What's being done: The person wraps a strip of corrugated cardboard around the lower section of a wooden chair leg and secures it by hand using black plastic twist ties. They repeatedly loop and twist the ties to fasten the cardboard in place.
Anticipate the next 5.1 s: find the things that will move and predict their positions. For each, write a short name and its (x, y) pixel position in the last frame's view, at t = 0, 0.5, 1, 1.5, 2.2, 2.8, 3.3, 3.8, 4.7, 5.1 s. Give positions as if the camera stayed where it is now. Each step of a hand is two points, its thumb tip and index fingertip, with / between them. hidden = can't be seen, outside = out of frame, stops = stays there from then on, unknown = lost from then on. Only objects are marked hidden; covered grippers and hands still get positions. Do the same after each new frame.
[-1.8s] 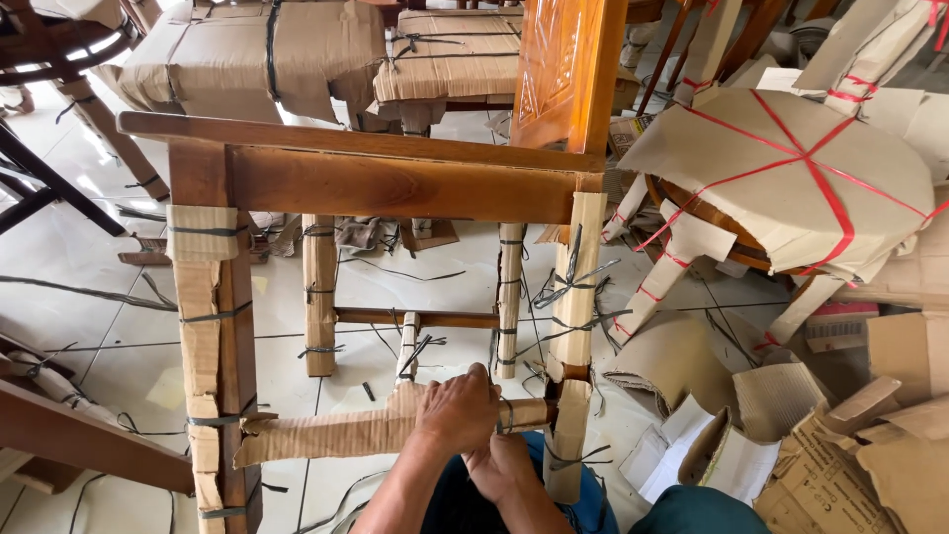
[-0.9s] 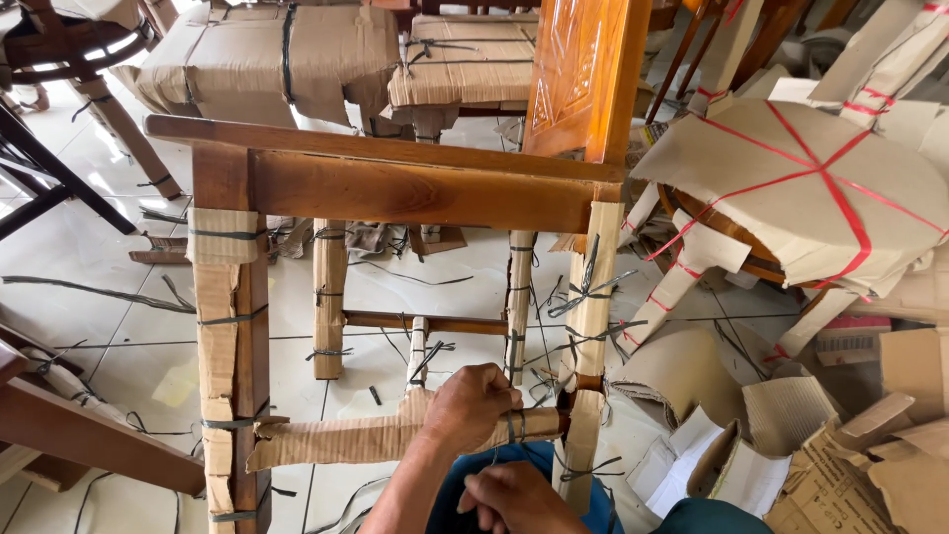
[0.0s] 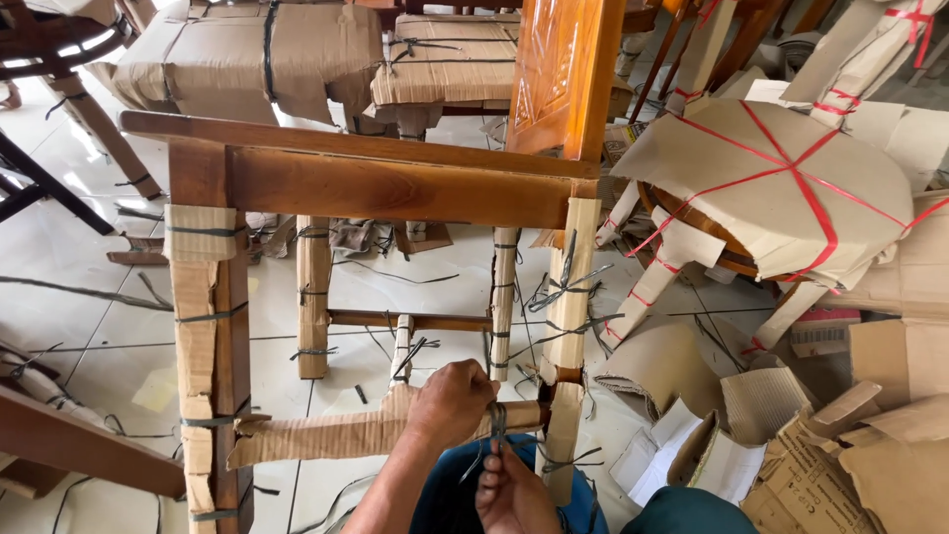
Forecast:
black plastic tie: (498, 421) (497, 418) (493, 419) (495, 418) (491, 407) (500, 420) (501, 418) (511, 403) (500, 404) (496, 404)
left hand: (494, 383)/(481, 399) (493, 385)/(485, 400) (492, 371)/(483, 389) (495, 388)/(498, 406) (503, 387)/(491, 408) (474, 374)/(489, 359) (487, 382)/(484, 371) (509, 397)/(514, 397) (506, 400)/(488, 410) (501, 397)/(474, 405)
right hand: (506, 444)/(492, 443) (480, 405)/(489, 404) (485, 432)/(486, 421) (486, 398)/(477, 387) (481, 415)/(489, 414) (492, 459)/(496, 468) (518, 436)/(513, 453) (516, 393)/(521, 399) (518, 405)/(494, 376) (515, 406)/(492, 382)

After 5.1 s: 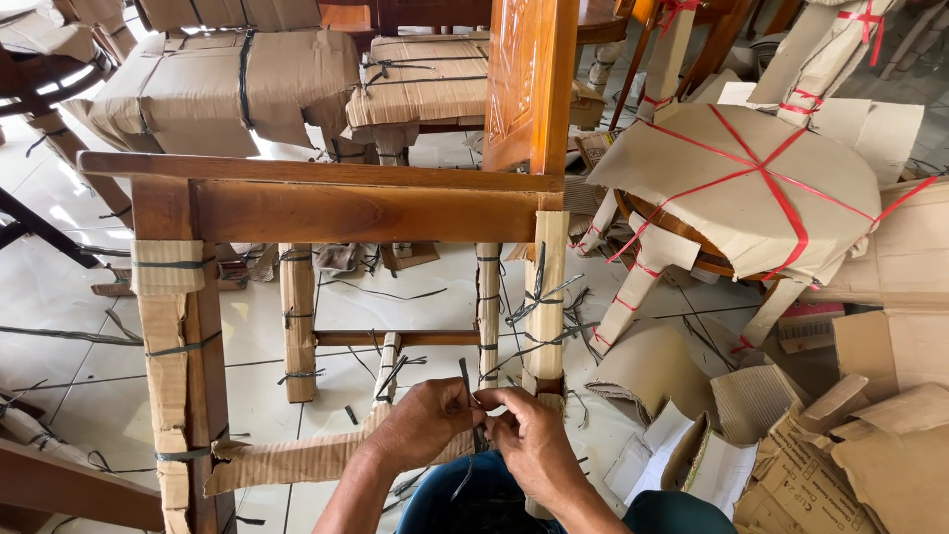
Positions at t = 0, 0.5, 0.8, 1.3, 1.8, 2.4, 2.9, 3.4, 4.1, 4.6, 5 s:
left hand: (482, 412)/(454, 422) (486, 410)/(464, 422) (486, 407)/(464, 416) (485, 408)/(465, 420) (493, 391)/(482, 420) (503, 405)/(488, 433) (496, 398)/(473, 420) (492, 390)/(463, 412) (489, 378)/(463, 408) (481, 372)/(480, 386) (493, 392)/(480, 415)
right hand: (495, 421)/(471, 397) (499, 442)/(497, 435) (495, 455)/(500, 450) (484, 462)/(488, 424) (520, 399)/(509, 438) (509, 417)/(501, 457) (515, 421)/(500, 406) (487, 425)/(488, 412) (481, 414)/(484, 414) (487, 421)/(476, 412) (495, 417)/(487, 431)

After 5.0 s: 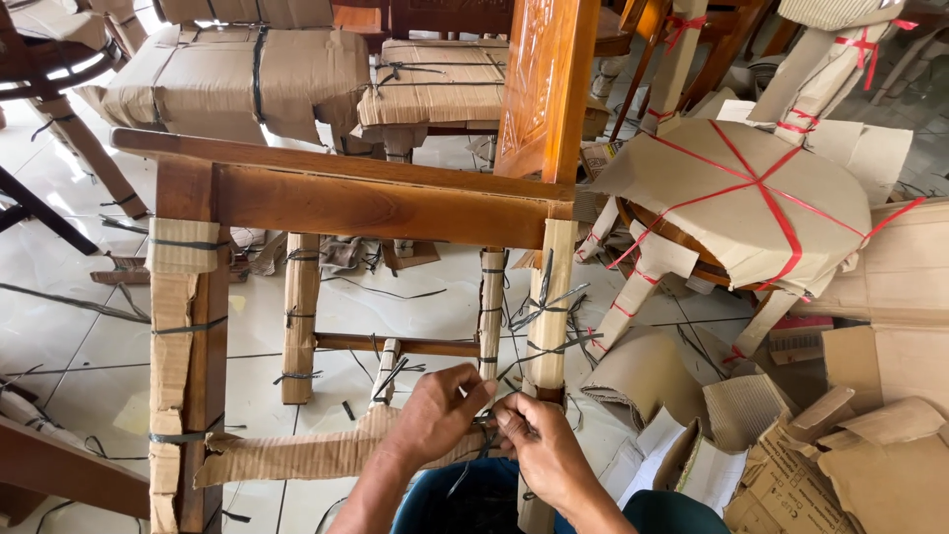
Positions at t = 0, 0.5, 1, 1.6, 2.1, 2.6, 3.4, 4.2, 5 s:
black plastic tie: (488, 421) (500, 420) (497, 412) (541, 443) (539, 433) (515, 436) (498, 443) (499, 443) (515, 444)
left hand: (496, 386)/(483, 408) (492, 398)/(477, 421) (463, 389)/(473, 390) (501, 416)/(505, 417) (497, 436)/(498, 443) (498, 416)/(492, 423) (477, 429)/(487, 380) (474, 425)/(475, 420) (476, 426)/(472, 431)
right hand: (497, 411)/(488, 425) (509, 422)/(517, 440) (497, 460)/(490, 487) (511, 457)/(501, 484) (524, 411)/(495, 406) (512, 449)/(499, 434) (498, 432)/(496, 430) stops

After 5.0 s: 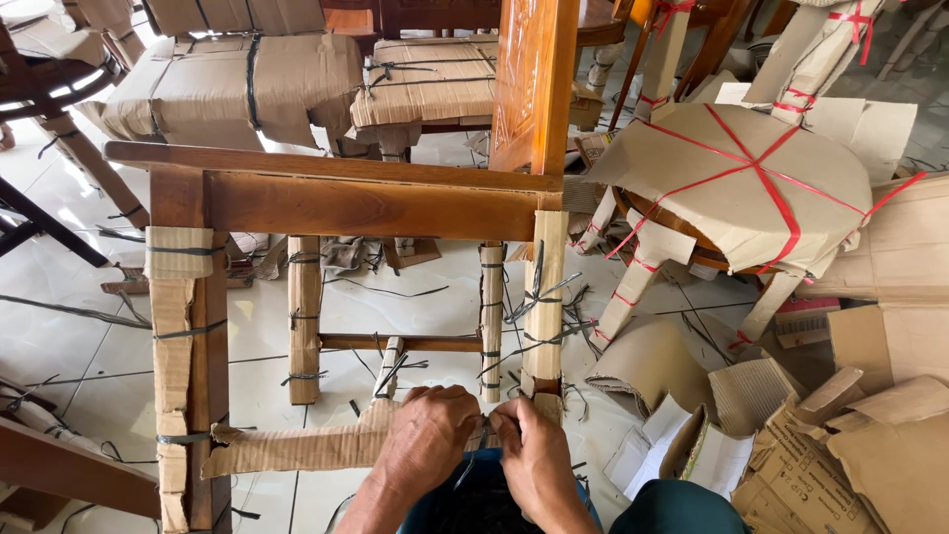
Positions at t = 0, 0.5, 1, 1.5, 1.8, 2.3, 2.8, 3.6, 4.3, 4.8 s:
wooden chair with carved back: (372, 208) (372, 208) (372, 208) (372, 208) (373, 211) (412, 216) (439, 220) (441, 224) (450, 220) (450, 220)
corrugated cardboard strip: (360, 445) (357, 446) (367, 445) (367, 445) (367, 445) (422, 451) (459, 458) (470, 465) stops
black plastic tie: (483, 429) (482, 429) (480, 434) (572, 426) stops
left hand: (474, 419)/(470, 423) (468, 411)/(457, 420) (463, 413)/(468, 396) (229, 369)/(155, 366) (232, 377)/(188, 416) (275, 404)/(229, 429) (323, 431)/(273, 444) (429, 514)/(436, 443) (385, 481)/(408, 462) (387, 488)/(411, 470)
right hand: (498, 420)/(492, 422) (504, 440)/(509, 462) (485, 473)/(470, 475) (508, 431)/(473, 447) (504, 440)/(484, 444) (553, 422)/(537, 436) (585, 416)/(570, 428) (588, 425)/(579, 432) outside/(511, 525) (496, 529)/outside

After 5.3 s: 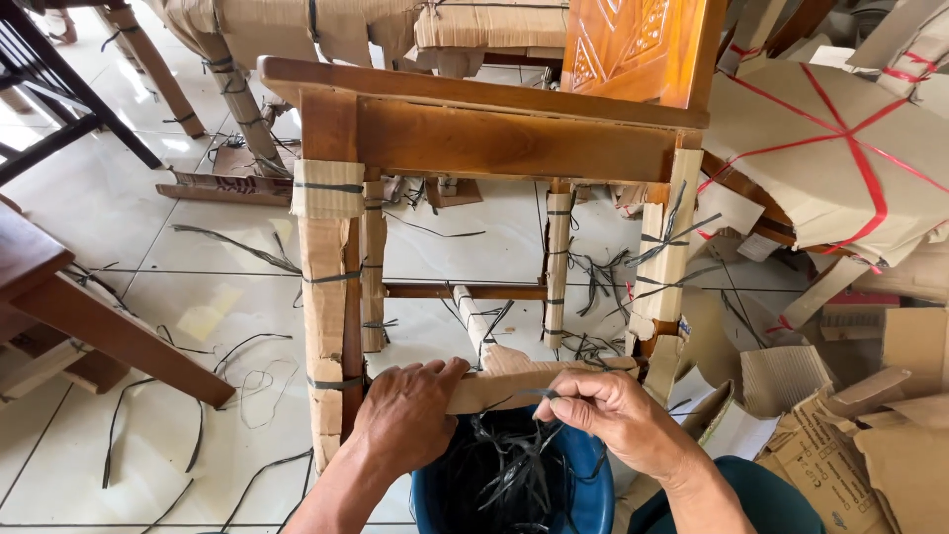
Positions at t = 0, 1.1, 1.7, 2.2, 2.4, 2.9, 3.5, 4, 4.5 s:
black plastic tie: (537, 396) (536, 509) (494, 441) (528, 392) (583, 353) (449, 400) (456, 377) (475, 388) (467, 398)
left hand: (441, 414)/(463, 372) (454, 416)/(459, 379) (446, 421)/(492, 371) (485, 407)/(487, 406) (421, 363)/(425, 354) (415, 389)/(421, 385) (421, 393)/(421, 393) (406, 404)/(427, 394) (416, 396)/(434, 380)
right hand: (553, 404)/(535, 413) (523, 503)/(545, 486) (511, 459)/(517, 472) (542, 402)/(541, 413) (580, 372)/(566, 370) (456, 433)/(447, 435) (428, 415)/(428, 443) (430, 417)/(416, 404) (429, 425)/(425, 426)

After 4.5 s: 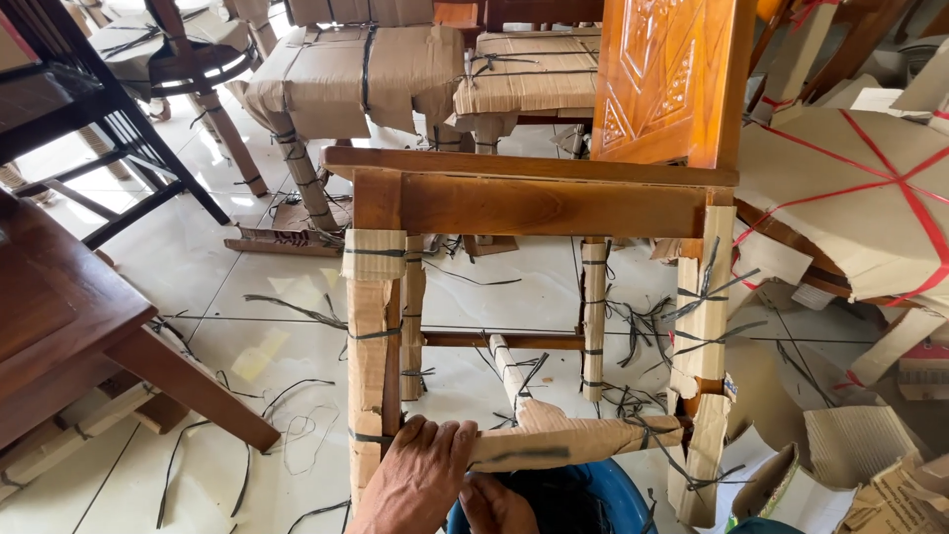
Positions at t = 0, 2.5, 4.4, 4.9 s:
black plastic tie: (501, 457) (497, 391) (495, 391) (491, 396)
left hand: (450, 453)/(467, 438) (491, 401)/(477, 443) (494, 407)/(473, 444) (488, 415)/(466, 449)

